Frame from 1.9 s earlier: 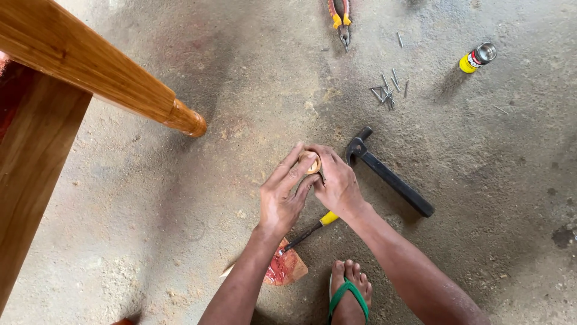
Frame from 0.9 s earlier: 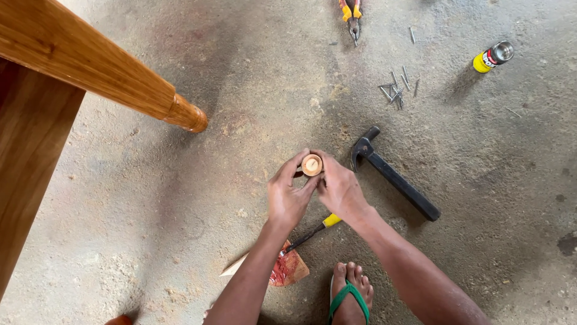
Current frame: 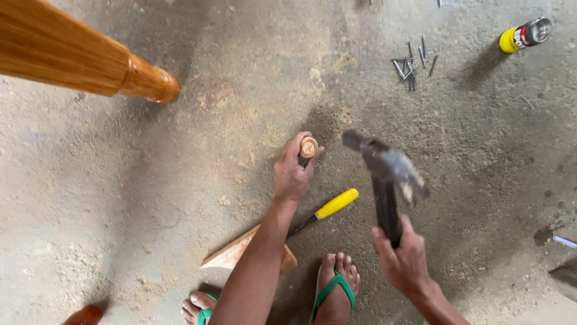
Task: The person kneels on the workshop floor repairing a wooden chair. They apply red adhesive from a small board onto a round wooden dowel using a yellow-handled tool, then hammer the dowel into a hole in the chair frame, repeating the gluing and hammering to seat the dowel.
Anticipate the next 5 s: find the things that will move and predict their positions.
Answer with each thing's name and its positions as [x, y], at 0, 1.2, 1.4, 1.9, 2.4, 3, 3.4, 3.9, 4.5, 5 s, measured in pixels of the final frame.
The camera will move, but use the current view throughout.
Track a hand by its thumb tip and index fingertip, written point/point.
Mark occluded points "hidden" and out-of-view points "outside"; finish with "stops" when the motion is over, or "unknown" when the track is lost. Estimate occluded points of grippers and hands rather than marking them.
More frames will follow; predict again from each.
round turned wooden dowel: [308, 147] [310, 151] [312, 148] [310, 148] [309, 151] [309, 149] [306, 162] [312, 206] [313, 224] [263, 226]
black claw hammer: [386, 199] [360, 204] [369, 206] [379, 200] [387, 184] [371, 195] [387, 171] [399, 176] stops
thin steel nail: [309, 146] [313, 148] [313, 148] hidden hidden [310, 148] [307, 162] [320, 214] [317, 243] [360, 215]
left hand: [323, 152]/[307, 134] [320, 156]/[308, 135] [320, 155]/[309, 135] [320, 154]/[308, 133] [315, 152]/[308, 127] [321, 150]/[310, 143] [316, 152]/[309, 152] [340, 201]/[320, 189] [345, 222]/[322, 207] [295, 217]/[257, 205]
right hand: [377, 228]/[383, 227] [365, 232]/[376, 231] [369, 228]/[378, 226] [384, 226]/[394, 227] [390, 220]/[396, 229] [373, 229]/[382, 232] [394, 196]/[413, 192] [330, 217]/[328, 198] [323, 244]/[322, 236] [370, 220]/[357, 215]

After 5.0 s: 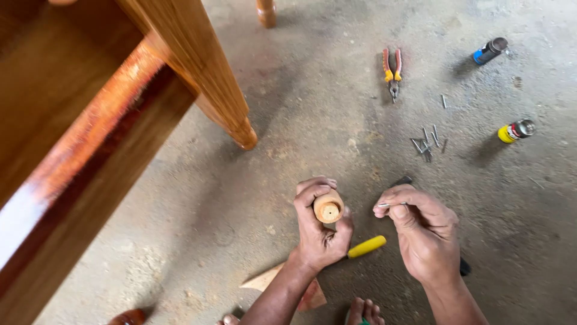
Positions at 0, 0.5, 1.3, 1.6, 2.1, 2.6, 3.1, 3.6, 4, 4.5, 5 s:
round turned wooden dowel: [328, 208] [344, 189] [346, 188] [345, 187] [346, 186] [347, 189] [348, 190] [349, 192] stops
black claw hammer: [417, 200] [417, 200] [417, 200] [417, 200] [417, 200] [417, 200] [406, 200] [380, 197] [378, 198] [386, 200] [387, 201]
thin steel nail: [389, 205] [361, 177] [349, 183] [348, 182] [348, 183] [349, 189] [349, 191] [349, 191] stops
left hand: [346, 209]/[330, 189] [349, 195]/[341, 170] [351, 195]/[344, 177] [350, 195]/[343, 176] [351, 194]/[344, 174] [351, 197]/[345, 177] stops
right hand: [396, 209]/[388, 204] [365, 179]/[364, 170] [352, 181]/[351, 178] [353, 181]/[350, 178] [350, 181]/[350, 178] [366, 194]/[372, 177] [419, 234]/[430, 239] [401, 234]/[409, 231] [397, 235]/[406, 236] [404, 235]/[414, 235] [397, 234]/[407, 229]

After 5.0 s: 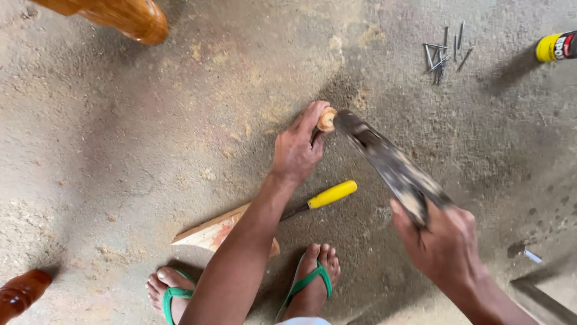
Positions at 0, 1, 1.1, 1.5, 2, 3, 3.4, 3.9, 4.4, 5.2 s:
round turned wooden dowel: [326, 120] [323, 214] [330, 247] [318, 243] [343, 186] [368, 275] [372, 287] [316, 180] [328, 164] [354, 208]
black claw hammer: [408, 185] [555, 196] [522, 172] [478, 166] outside outside outside outside [451, 173] [500, 217]
thin steel nail: [329, 121] [338, 221] [343, 253] [336, 245] [359, 188] outside outside [321, 177] [327, 165] [379, 231]
left hand: [330, 125]/[325, 98] [367, 241]/[327, 175] [369, 284]/[330, 205] [366, 264]/[326, 202] [387, 258]/[361, 170] [428, 323]/[380, 264] [433, 322]/[374, 280] [352, 187]/[335, 159] [349, 148]/[336, 150] [374, 206]/[366, 193]
right hand: [395, 202]/[407, 190] [550, 237]/[512, 166] [495, 176]/[481, 155] [451, 164]/[464, 157] outside outside outside outside/[536, 165] [474, 182]/[433, 182] [387, 226]/[388, 223]

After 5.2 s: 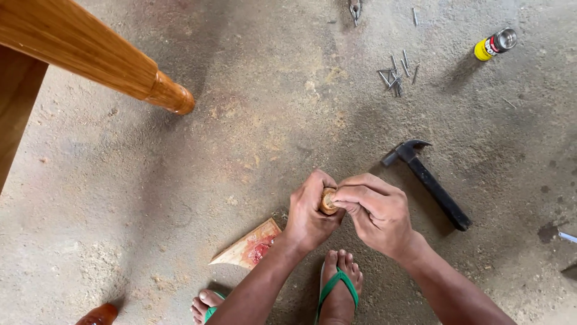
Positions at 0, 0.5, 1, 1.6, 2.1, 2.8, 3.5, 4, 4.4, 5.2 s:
round turned wooden dowel: [329, 201] [319, 177] [310, 145] [310, 148] [307, 142] [308, 143] [310, 149] [305, 148] [297, 144] [301, 155]
black claw hammer: [431, 183] [431, 183] [430, 185] [369, 183] [351, 173] [381, 172] [357, 180] [406, 165] [344, 162] [343, 169]
thin steel nail: [333, 201] [320, 178] [313, 146] [312, 147] [311, 145] [311, 143] hidden hidden hidden hidden
left hand: [347, 199]/[332, 186] [337, 183]/[321, 164] [319, 149]/[306, 132] [320, 146]/[302, 129] [316, 146]/[307, 133] [318, 146]/[304, 131] [319, 142]/[306, 129] [313, 146]/[295, 132] [299, 150]/[293, 143] [305, 163]/[296, 144]
right hand: [337, 197]/[337, 194] [356, 166]/[354, 150] [428, 199]/[450, 194] [370, 211]/[378, 203] [359, 205]/[374, 205] [369, 206]/[380, 204] [364, 204]/[380, 206] [394, 197]/[392, 193] [344, 179]/[356, 183] [347, 188]/[356, 192]

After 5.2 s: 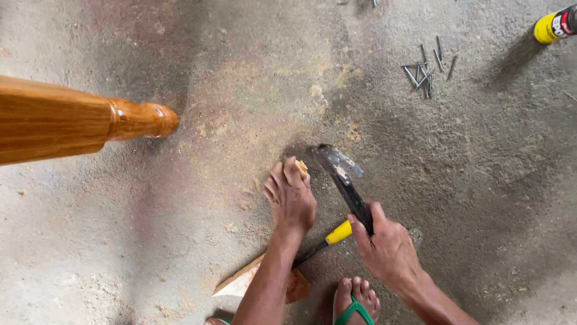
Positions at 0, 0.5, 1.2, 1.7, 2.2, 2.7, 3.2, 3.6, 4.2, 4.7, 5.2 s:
round turned wooden dowel: [300, 169] [300, 167] [277, 205] [257, 220] [271, 244] [249, 216] [262, 205] [289, 200] [326, 275] [330, 267] [326, 260]
black claw hammer: [350, 192] [362, 202] [386, 192] [397, 256] [362, 277] [453, 266] [519, 227] outside hidden hidden hidden
thin steel nail: hidden hidden [281, 207] [262, 220] [259, 218] [256, 215] [269, 200] [296, 231] [343, 283] outside outside
left hand: [306, 178]/[294, 158] [304, 177]/[292, 158] [300, 199]/[270, 188] [280, 203]/[251, 207] [296, 221]/[285, 222] [275, 212]/[239, 201] [309, 222]/[253, 173] [350, 267]/[290, 191] outside/[338, 266] [388, 318]/[338, 261] [379, 306]/[336, 249]
right hand: [355, 217]/[364, 219] [355, 224]/[363, 216] [384, 215]/[395, 218] [398, 272]/[389, 269] [382, 307]/[375, 289] [484, 293]/[434, 229] [486, 227]/[496, 196] outside unknown

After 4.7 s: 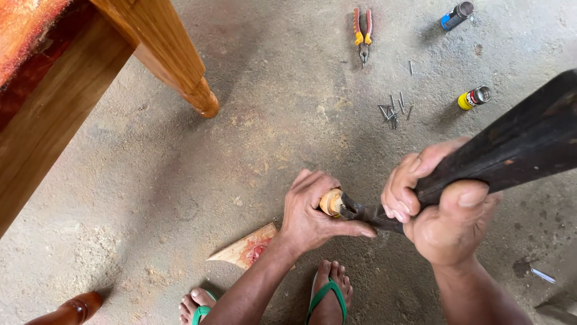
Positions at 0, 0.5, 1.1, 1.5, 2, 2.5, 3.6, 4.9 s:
round turned wooden dowel: [332, 202] [328, 202] [305, 188] [292, 174] [262, 157] [249, 205] [236, 275] [257, 270]
black claw hammer: [451, 176] [445, 138] [470, 186] [475, 170] [438, 181] [406, 204] [367, 202] [367, 202]
yellow-handled chisel: [326, 224] [326, 224] [326, 224] [326, 224] [326, 224] [326, 224] [306, 253] [268, 243]
thin steel nail: [342, 208] [338, 205] [308, 192] [298, 175] [266, 161] hidden [242, 275] [260, 268]
left hand: [369, 238]/[337, 198] [362, 239]/[335, 194] [341, 249]/[310, 176] [320, 185]/[287, 158] [282, 149]/[258, 135] [254, 211]/[246, 196] [245, 274]/[236, 264] [270, 289]/[267, 247]
right hand: [479, 204]/[426, 171] [439, 156]/[399, 154] [528, 162]/[487, 171] [454, 163]/[440, 179] [422, 190]/[436, 190] [394, 203]/[409, 187] [322, 279]/[305, 264] [323, 276]/[307, 264]

